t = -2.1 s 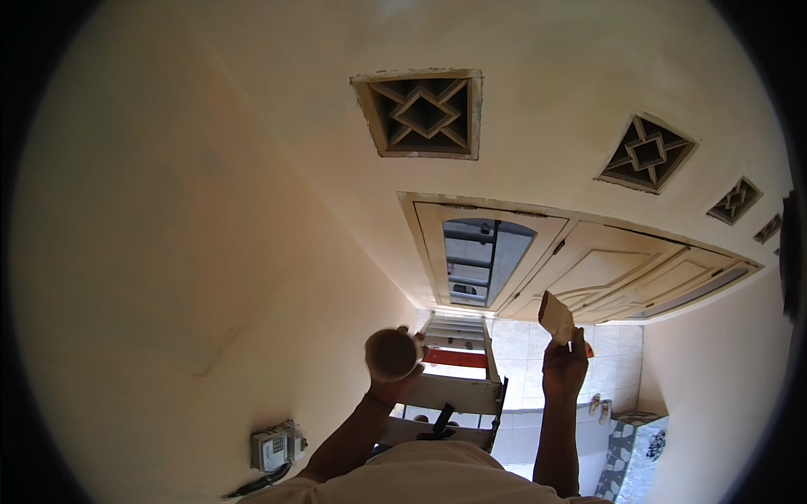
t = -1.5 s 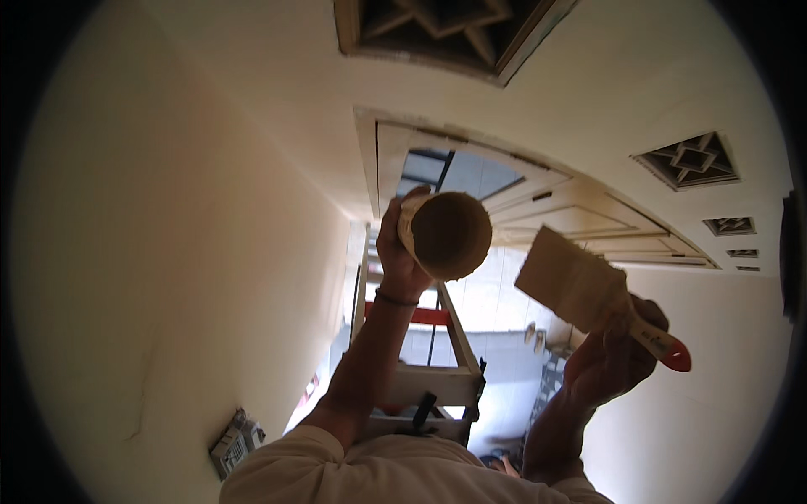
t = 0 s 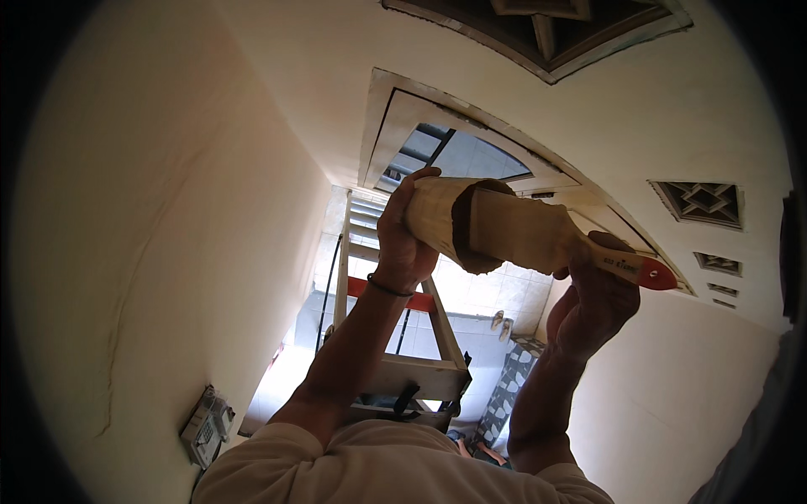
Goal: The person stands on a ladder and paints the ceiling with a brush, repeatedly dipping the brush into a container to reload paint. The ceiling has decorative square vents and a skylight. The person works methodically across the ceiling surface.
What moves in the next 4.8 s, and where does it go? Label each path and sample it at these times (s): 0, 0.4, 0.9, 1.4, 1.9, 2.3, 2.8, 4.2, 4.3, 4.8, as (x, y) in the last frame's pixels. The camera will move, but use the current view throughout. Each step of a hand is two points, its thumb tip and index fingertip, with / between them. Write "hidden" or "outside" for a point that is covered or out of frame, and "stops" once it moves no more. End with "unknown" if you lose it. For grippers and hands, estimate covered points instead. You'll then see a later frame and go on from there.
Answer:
paint-coated plastic cup: (451, 220) (454, 221) (453, 234) (474, 254) (451, 242) (406, 286) (400, 274) (455, 297) (458, 297) (466, 290)
paintbrush with red-tipped handle: (565, 246) (553, 239) (698, 182) hidden outside (768, 200) hidden hidden hidden hidden
left hand: (404, 181)/(436, 172) (407, 185)/(443, 179) (410, 206)/(449, 197) (434, 221)/(465, 219) (417, 216)/(449, 212) (383, 231)/(427, 231) (388, 231)/(426, 234) (430, 251)/(464, 258) (433, 251)/(465, 259) (440, 250)/(465, 252)
right hand: (575, 252)/(591, 233) (587, 246)/(574, 225) (705, 224)/(707, 187) unknown

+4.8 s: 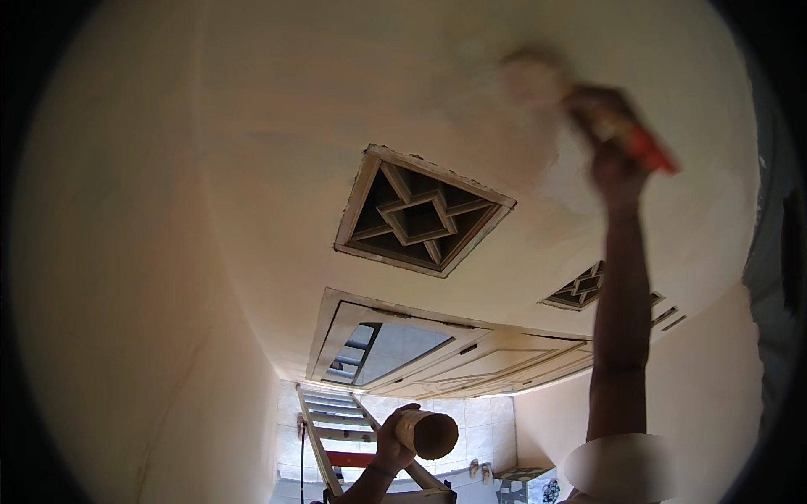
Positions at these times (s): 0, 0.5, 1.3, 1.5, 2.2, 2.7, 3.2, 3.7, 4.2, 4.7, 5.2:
paintbrush with red-tipped handle: (580, 106) (447, 178) (507, 78) (641, 27) (515, 402) (460, 420) (446, 423) (480, 417) (478, 418) (449, 425) (459, 428)
left hand: (397, 412)/(417, 408) (400, 414)/(420, 409) (409, 416)/(426, 411) (412, 418)/(430, 414) (392, 410)/(413, 405) (390, 408)/(409, 403) (391, 409)/(408, 404) (387, 408)/(406, 402) (382, 410)/(402, 401) (387, 412)/(407, 404) (384, 415)/(400, 406)
right hand: (571, 122)/(578, 106) (451, 192)/(444, 185) (504, 101)/(507, 80) (637, 25)/(637, 10) (543, 404)/(543, 383) (457, 428)/(464, 415) (440, 430)/(444, 419) (488, 418)/(495, 407) (483, 423)/(491, 410) (438, 432)/(441, 417) (455, 436)/(463, 427)

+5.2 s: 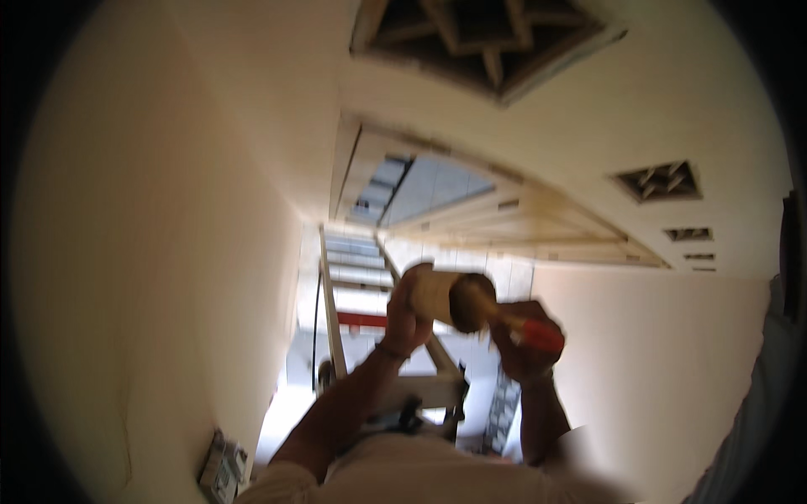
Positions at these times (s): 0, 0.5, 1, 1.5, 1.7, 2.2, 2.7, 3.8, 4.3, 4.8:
paint-coated plastic cup: (446, 299) (444, 294) (440, 292) (424, 299) (384, 299) (371, 321) (373, 324) (382, 325) stops
paintbrush with red-tipped handle: (498, 315) (497, 313) (510, 297) (537, 292) (598, 243) (652, 125) (620, 106) (559, 155) (560, 154) (595, 143)
left hand: (408, 275)/(429, 264) (406, 272)/(430, 262) (401, 269)/(426, 259) (384, 268)/(418, 258) (360, 272)/(395, 261) (344, 290)/(378, 278) (345, 291)/(378, 277) (354, 289)/(386, 275) stops
right hand: (490, 323)/(503, 315) (490, 315)/(499, 308) (539, 298)/(530, 295) (542, 289)/(533, 273) (620, 255)/(617, 234) (622, 131)/(637, 136) (592, 115)/(601, 117) (539, 176)/(547, 174) (555, 159)/(561, 144) (589, 145)/(599, 132)

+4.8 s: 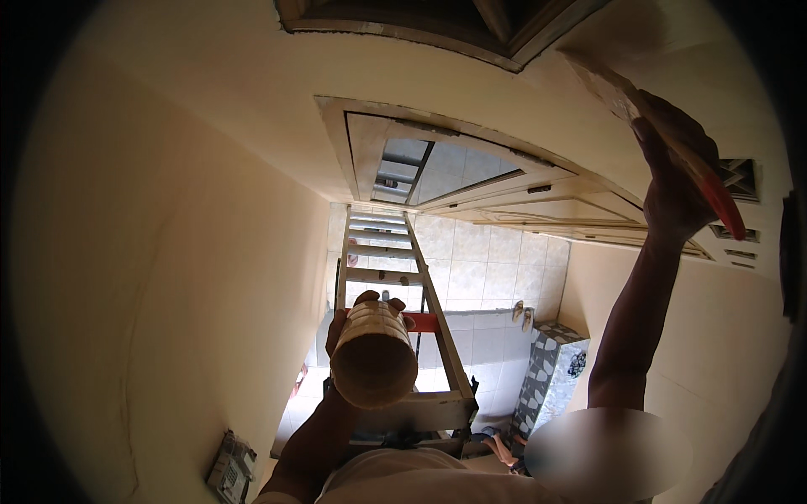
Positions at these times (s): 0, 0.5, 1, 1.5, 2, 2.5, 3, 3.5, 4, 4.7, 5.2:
paintbrush with red-tipped handle: (646, 122) (604, 119) (656, 106) (708, 158) (616, 172) (603, 114) (656, 99) (709, 90) hidden (640, 169) (580, 129)
right hand: (636, 125)/(651, 106) (590, 122)/(597, 102) (641, 102)/(657, 83) (710, 151)/(740, 143) (601, 173)/(627, 161) (589, 109)/(601, 102) (651, 94)/(658, 85) (703, 84)/(708, 74) unknown

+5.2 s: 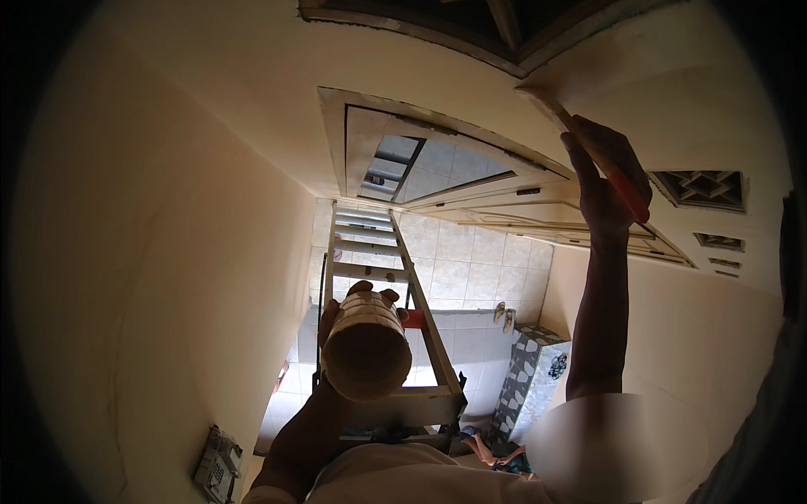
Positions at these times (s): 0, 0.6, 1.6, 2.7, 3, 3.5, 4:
paint-coated plastic cup: (366, 346) (365, 345) (336, 369) (305, 366) (307, 361) (310, 362) (289, 359)
paintbrush with red-tipped handle: (576, 134) (595, 125) hidden (665, 123) hidden (642, 121) hidden
left hand: (328, 300)/(368, 283) (327, 301)/(366, 285) (311, 322)/(355, 311) (299, 349)/(319, 323) (299, 342)/(321, 317) (285, 330)/(320, 318) (270, 331)/(301, 316)
right hand: (569, 138)/(582, 126) (584, 128)/(596, 115) unknown

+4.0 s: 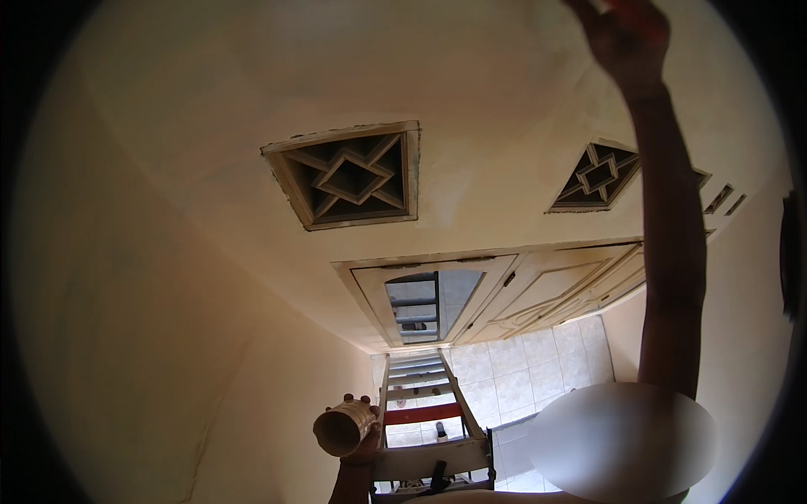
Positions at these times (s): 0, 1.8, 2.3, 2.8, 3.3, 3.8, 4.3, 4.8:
paint-coated plastic cup: (343, 428) (357, 444) (360, 445) (360, 446) (359, 445) (359, 452) (367, 447) (365, 449)
paintbrush with red-tipped handle: (618, 6) (568, 144) (528, 213) (696, 112) (544, 135) (486, 210) (483, 210) (533, 156)
left hand: (329, 411)/(348, 397) (347, 419)/(374, 409) (349, 419)/(375, 410) (348, 421)/(373, 412) (345, 419)/(371, 408) (344, 421)/(369, 412) (354, 416)/(380, 408) (351, 418)/(376, 411)
right hand: outside (560, 165)/(563, 158) (527, 230)/(526, 220) (664, 75)/(672, 74) (548, 141)/(542, 128) (481, 231)/(485, 228) (481, 219)/(482, 208) (516, 160)/(512, 153)

